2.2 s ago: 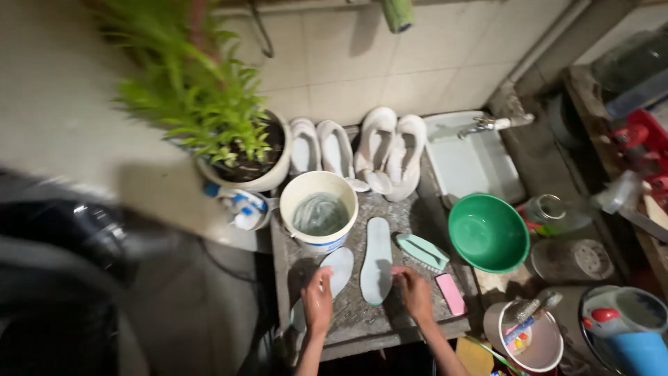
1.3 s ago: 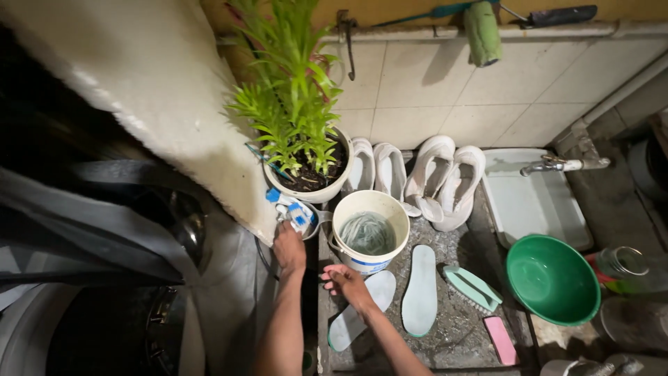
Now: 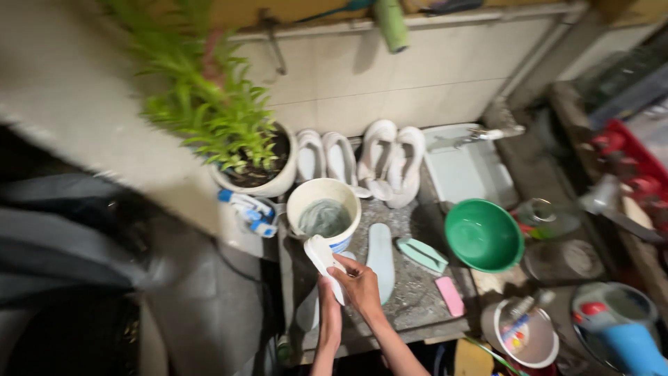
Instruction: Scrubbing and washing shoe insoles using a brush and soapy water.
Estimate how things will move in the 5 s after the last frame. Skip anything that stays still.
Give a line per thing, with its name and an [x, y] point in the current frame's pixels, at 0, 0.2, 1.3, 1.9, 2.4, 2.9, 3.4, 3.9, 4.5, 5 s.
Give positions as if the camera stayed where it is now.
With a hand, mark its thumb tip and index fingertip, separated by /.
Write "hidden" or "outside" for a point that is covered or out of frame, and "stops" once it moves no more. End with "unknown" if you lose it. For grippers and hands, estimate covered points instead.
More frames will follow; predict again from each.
white scrub brush: [325, 266] [350, 259] [420, 290] [405, 236] [394, 233] [401, 228] [397, 228] [393, 234] [388, 233] [384, 241]
green plastic bowl: [483, 235] [483, 235] [483, 235] [477, 180] [481, 169] [478, 170] [462, 206] [448, 232] [438, 223] [425, 225]
left hand: [323, 276]/[327, 263] [354, 278]/[352, 262] [422, 294]/[418, 284] [410, 237]/[407, 235] [401, 232]/[394, 230] [404, 222]/[402, 226] [386, 214]/[400, 219] [381, 219]/[391, 224] [389, 226]/[386, 220] [378, 222]/[382, 231]
right hand: [331, 270]/[336, 257] [362, 269]/[364, 261] [474, 284]/[482, 282] [490, 201]/[495, 196] [488, 180]/[511, 163] [497, 185]/[498, 184] [495, 221]/[491, 212] [481, 245]/[489, 219] [466, 236]/[478, 202] [452, 236]/[461, 201]

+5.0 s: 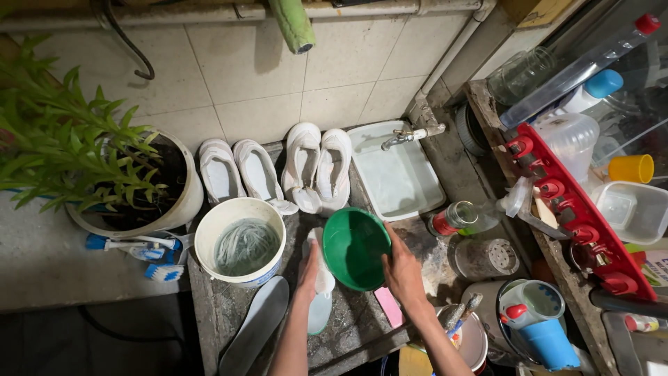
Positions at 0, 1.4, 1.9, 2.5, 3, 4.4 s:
white scrub brush: [320, 262] [325, 276] [321, 267] [319, 260] hidden hidden
green plastic bowl: [357, 249] [343, 246] [417, 238] [415, 178] [396, 174] [414, 180]
left hand: [312, 243]/[318, 249] [319, 245]/[330, 251] [309, 250]/[303, 252] [323, 265]/[311, 252] [345, 217]/[349, 208] [413, 119]/[400, 129]
right hand: [384, 258]/[390, 220] [380, 284]/[365, 252] [428, 264]/[428, 258] [422, 194]/[448, 181] [409, 184]/[428, 175] [432, 196]/[444, 187]

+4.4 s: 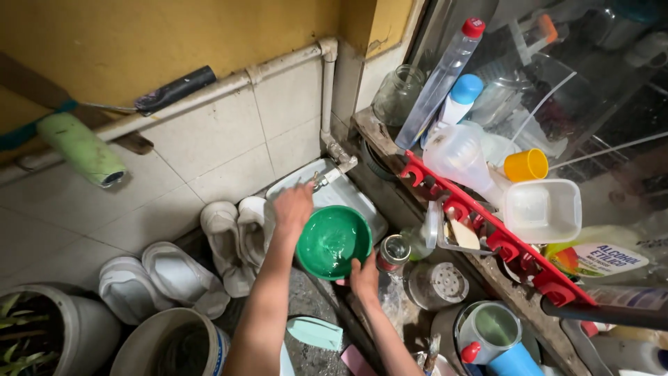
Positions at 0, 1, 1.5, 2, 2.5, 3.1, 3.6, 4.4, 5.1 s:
white scrub brush: hidden hidden hidden hidden [268, 367] outside outside stops
green plastic bowl: [334, 242] outside outside [280, 364] [360, 306] [352, 307] stops
pink soap bar: [357, 361] [357, 361] [357, 361] [357, 361] [357, 361] [352, 359] outside outside [279, 362]
left hand: [309, 183]/[303, 194] outside outside outside outside/[256, 369] outside outside outside outside
right hand: [354, 257]/[368, 239] [296, 375]/[287, 371] [276, 371]/[270, 373] [325, 353]/[325, 325] [386, 322]/[386, 319] outside/[344, 375] outside outside outside

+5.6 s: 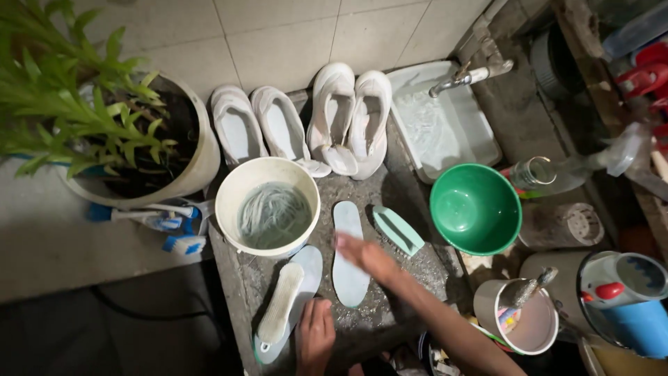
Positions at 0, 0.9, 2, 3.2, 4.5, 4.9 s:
pink soap bar: [342, 242] [373, 277] [368, 256] [328, 206] [334, 277] [346, 295]
grey and green insole: [350, 257] [347, 251] [345, 269] [342, 264] [346, 244] [346, 244]
left hand: [326, 307]/[328, 304] [344, 304]/[349, 288] [331, 311]/[320, 301] [352, 305]/[325, 274] [332, 309]/[319, 281] [329, 309]/[319, 282]
right hand: [341, 254]/[338, 236] [380, 261]/[370, 249] [359, 268]/[356, 247] [323, 214]/[324, 197] [338, 284]/[330, 262] [350, 307]/[340, 285]

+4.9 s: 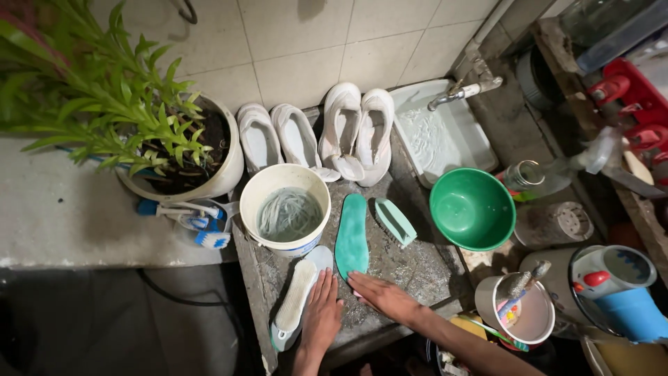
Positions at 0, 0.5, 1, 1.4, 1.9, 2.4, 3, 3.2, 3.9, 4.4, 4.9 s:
white scrub brush: [294, 297] [301, 282] [318, 290] [315, 295] [287, 292] stops
pink soap bar: [357, 288] [389, 297] [380, 290] [373, 273] [394, 279] [396, 269] [370, 247] [356, 282] [357, 269] [353, 277] [347, 282]
grey and green insole: [352, 239] [352, 239] [352, 239] [352, 239] [352, 239] [347, 230] [323, 232] stops
grey and green insole: [311, 280] [311, 280] [332, 304] [340, 298] [367, 278] [365, 280] [360, 277] [362, 278] [356, 270] stops
left hand: [341, 302]/[332, 276] [312, 295]/[291, 275] [329, 301]/[310, 279] [329, 296]/[319, 277] [352, 282]/[341, 267] [332, 255]/[328, 252] [343, 333]/[344, 304] [345, 332]/[339, 293] [342, 327]/[319, 284] [340, 322]/[318, 280] [337, 322]/[320, 280]
right hand: [361, 299]/[352, 279] [386, 273]/[375, 269] [360, 277]/[368, 266] [355, 265]/[356, 256] [389, 267]/[392, 262] [404, 267]/[395, 263] [381, 257]/[375, 241] [372, 292]/[359, 272] [357, 281]/[360, 271] [361, 295]/[345, 275] [355, 308]/[343, 290]

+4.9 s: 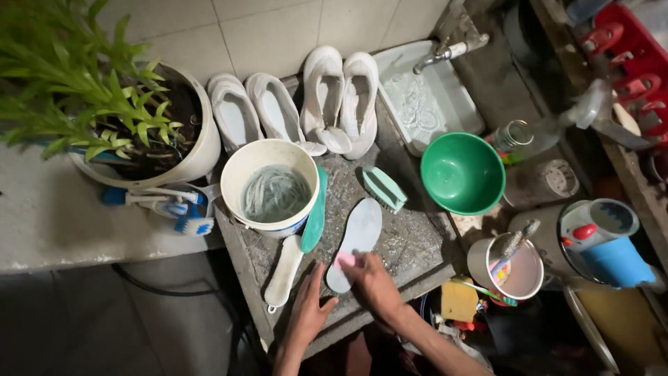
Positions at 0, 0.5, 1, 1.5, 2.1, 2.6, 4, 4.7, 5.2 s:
pink soap bar: [345, 261] [376, 207] [370, 210] [358, 239] [406, 193] [337, 260] [349, 214] [358, 295] [378, 286]
grey and green insole: [355, 244] [360, 247] [362, 244] [360, 243] [362, 230] [353, 231] [354, 244] [354, 244] [358, 237]
left hand: [338, 301]/[319, 262] [355, 301]/[343, 272] [357, 291]/[347, 264] [338, 289]/[342, 273] [352, 247]/[353, 236] [351, 280]/[335, 271] [352, 284]/[334, 258] [337, 288]/[332, 270] [364, 272]/[342, 245]
right hand: [356, 286]/[343, 270] [383, 224]/[371, 206] [380, 228]/[368, 210] [369, 257]/[357, 231] [409, 200]/[399, 188] [361, 270]/[343, 251] [359, 222]/[352, 212] [386, 299]/[363, 291] [393, 294]/[378, 272]

